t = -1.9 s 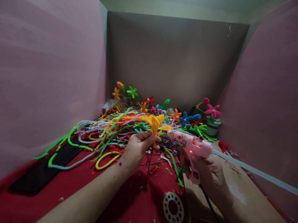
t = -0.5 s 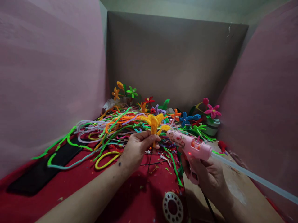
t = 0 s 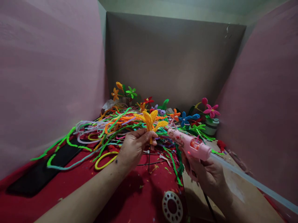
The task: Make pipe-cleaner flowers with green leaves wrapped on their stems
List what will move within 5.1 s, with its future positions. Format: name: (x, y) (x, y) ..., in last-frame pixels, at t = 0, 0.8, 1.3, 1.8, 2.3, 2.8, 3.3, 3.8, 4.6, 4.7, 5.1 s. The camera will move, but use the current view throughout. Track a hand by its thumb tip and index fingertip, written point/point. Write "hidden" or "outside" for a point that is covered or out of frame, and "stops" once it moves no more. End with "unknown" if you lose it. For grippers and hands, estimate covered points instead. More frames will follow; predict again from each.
yellow-orange pipe-cleaner flower: (151, 123) (158, 127) (166, 134) (164, 132) (169, 136) (169, 136) (170, 138) (170, 147) (170, 143) (171, 143) (177, 144)
pink hot glue gun: (191, 147) (239, 183) (248, 192) stops
left hand: (154, 132)/(158, 137) (163, 139)/(166, 141) (170, 150)/(172, 152) (169, 149)/(172, 150) (172, 151)/(174, 156) (173, 154)/(175, 150) (174, 158)/(176, 152) (174, 166)/(177, 167) (171, 162)/(167, 171) (171, 164)/(167, 172) (168, 150)/(169, 142)
right hand: (187, 157)/(184, 164) (245, 191)/(242, 181) (177, 153)/(170, 150) (183, 146)/(181, 147) (175, 147)/(171, 149) (172, 146)/(169, 146) (171, 154)/(166, 143) (173, 160)/(164, 150) (169, 160)/(166, 151) (168, 160)/(164, 150) (175, 153)/(170, 152)

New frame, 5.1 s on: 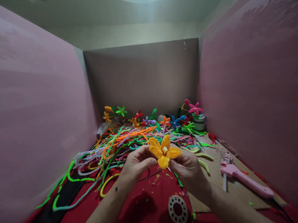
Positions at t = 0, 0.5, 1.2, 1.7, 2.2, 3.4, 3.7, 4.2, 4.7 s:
yellow-orange pipe-cleaner flower: (164, 152) (163, 154) (163, 153) (164, 150) (167, 154) (167, 165) (166, 164) (167, 161) (169, 160)
left hand: (158, 160)/(159, 152) (150, 157)/(158, 152) (159, 167)/(165, 167) (164, 162)/(165, 156) (163, 161)/(170, 158) (169, 177)/(168, 147) (175, 192)/(166, 139) (181, 195)/(179, 151) (180, 185)/(176, 151)
right hand: (163, 161)/(160, 161) (164, 161)/(163, 167) (167, 160)/(166, 168) (167, 159)/(164, 161) (171, 160)/(170, 166) (169, 168)/(170, 177) (169, 168)/(172, 179) (169, 164)/(170, 172) (169, 164)/(170, 171)

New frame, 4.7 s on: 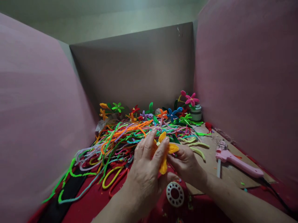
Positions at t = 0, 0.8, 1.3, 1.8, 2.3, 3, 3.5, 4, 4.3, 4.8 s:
yellow-orange pipe-cleaner flower: (163, 151) (165, 152) (165, 146) (166, 139) (166, 140) (144, 130) (139, 134) (141, 138) (144, 140) (147, 141)
white wire spool with holes: (175, 194) (175, 194) (175, 194) (175, 194) (175, 194) (175, 194) (168, 178) (153, 154) (156, 156) hidden
left hand: (174, 173)/(169, 141) (170, 169)/(170, 145) (165, 164)/(167, 139) (166, 144)/(168, 141) (168, 149)/(169, 151) (147, 138)/(146, 142) (142, 141)/(141, 143) (143, 146)/(146, 143) (148, 147)/(149, 146) (150, 149)/(151, 148)
right hand: (163, 154)/(164, 160) (164, 155)/(167, 162) (163, 153)/(164, 157) (164, 147)/(163, 139) (165, 148)/(165, 149) (167, 176)/(164, 173) (171, 183)/(163, 165) (154, 157)/(149, 146) (158, 157)/(151, 151) (154, 153)/(153, 155)

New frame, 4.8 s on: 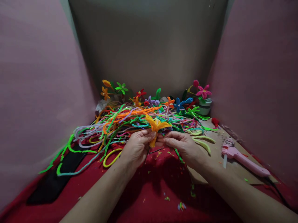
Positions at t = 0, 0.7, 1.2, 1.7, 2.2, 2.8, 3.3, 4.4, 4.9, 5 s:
yellow-orange pipe-cleaner flower: (156, 126) (161, 130) (165, 132) (168, 130) (165, 132) (168, 137) (170, 133) (168, 132) stops
left hand: (159, 134)/(161, 134) (164, 137)/(165, 139) (166, 140)/(165, 145) (166, 136)/(166, 144) (164, 137)/(162, 143) (166, 141)/(165, 151) (167, 139)/(167, 141) (164, 138)/(163, 140) (166, 142)/(165, 147) (166, 143)/(166, 148)
right hand: (164, 140)/(162, 142) (164, 137)/(162, 135) (165, 139)/(164, 136) (168, 138)/(166, 134) (165, 140)/(163, 139) (167, 146)/(167, 142) (168, 139)/(167, 137) (166, 138)/(164, 136) (168, 141)/(167, 136) (167, 143)/(164, 142)

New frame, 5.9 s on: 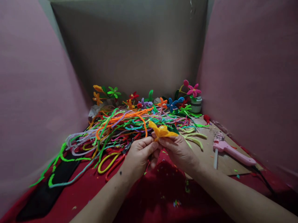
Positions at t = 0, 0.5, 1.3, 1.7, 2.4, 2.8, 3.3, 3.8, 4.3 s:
right hand: (160, 140)/(156, 139) (161, 137)/(159, 133) (161, 137)/(159, 134) (157, 137)/(153, 137) (158, 138)/(156, 135) (162, 138)/(159, 139) (163, 137)/(158, 136) (163, 136)/(160, 137) (165, 135)/(161, 137)

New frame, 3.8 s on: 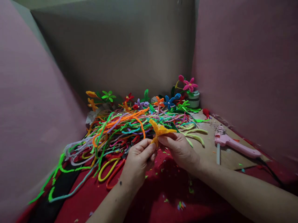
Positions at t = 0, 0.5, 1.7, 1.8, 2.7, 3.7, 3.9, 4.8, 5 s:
yellow-orange pipe-cleaner flower: (160, 131) (161, 131) (161, 131) (161, 131) (162, 131) (163, 133) (164, 133) (163, 143) (163, 143)
left hand: (157, 143)/(156, 151) (158, 144)/(162, 149) (157, 144)/(160, 152) (159, 145)/(162, 150) (161, 148)/(160, 149) (161, 150)/(159, 154) (159, 149)/(159, 156) (160, 154)/(167, 165) (159, 154)/(166, 164)
right hand: (159, 138)/(157, 138) (162, 137)/(158, 138) (160, 138)/(155, 139) (160, 137)/(157, 137) (160, 138)/(156, 136) (159, 142)/(155, 139) (159, 143)/(155, 139) (162, 151)/(159, 155) (162, 152)/(157, 154)

